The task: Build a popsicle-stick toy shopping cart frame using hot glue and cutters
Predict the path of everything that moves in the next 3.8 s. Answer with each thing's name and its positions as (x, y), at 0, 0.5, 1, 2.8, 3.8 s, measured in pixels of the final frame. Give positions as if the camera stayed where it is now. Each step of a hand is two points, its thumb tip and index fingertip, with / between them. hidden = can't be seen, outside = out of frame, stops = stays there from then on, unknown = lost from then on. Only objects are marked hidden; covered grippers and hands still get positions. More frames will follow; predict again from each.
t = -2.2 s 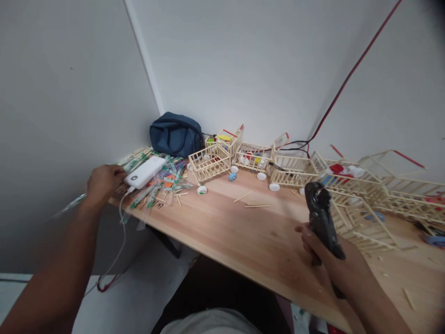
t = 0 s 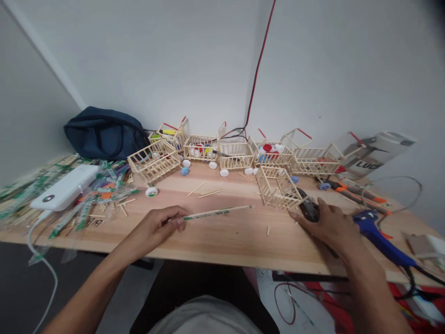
black hand cutters: (309, 208) (311, 219) stops
pair of wooden chopsticks: (216, 212) (221, 220) (226, 212) hidden (213, 183)
clear green-printed chopstick wrapper: (216, 212) (222, 221) (226, 212) (112, 191) hidden
left hand: (185, 221)/(187, 227) (188, 214)/(194, 216) (196, 189)/(203, 185) (100, 168)/(102, 156) (227, 193)/(230, 195)
right hand: (294, 212)/(319, 201) (318, 215)/(319, 201) (245, 238)/(244, 254) unknown

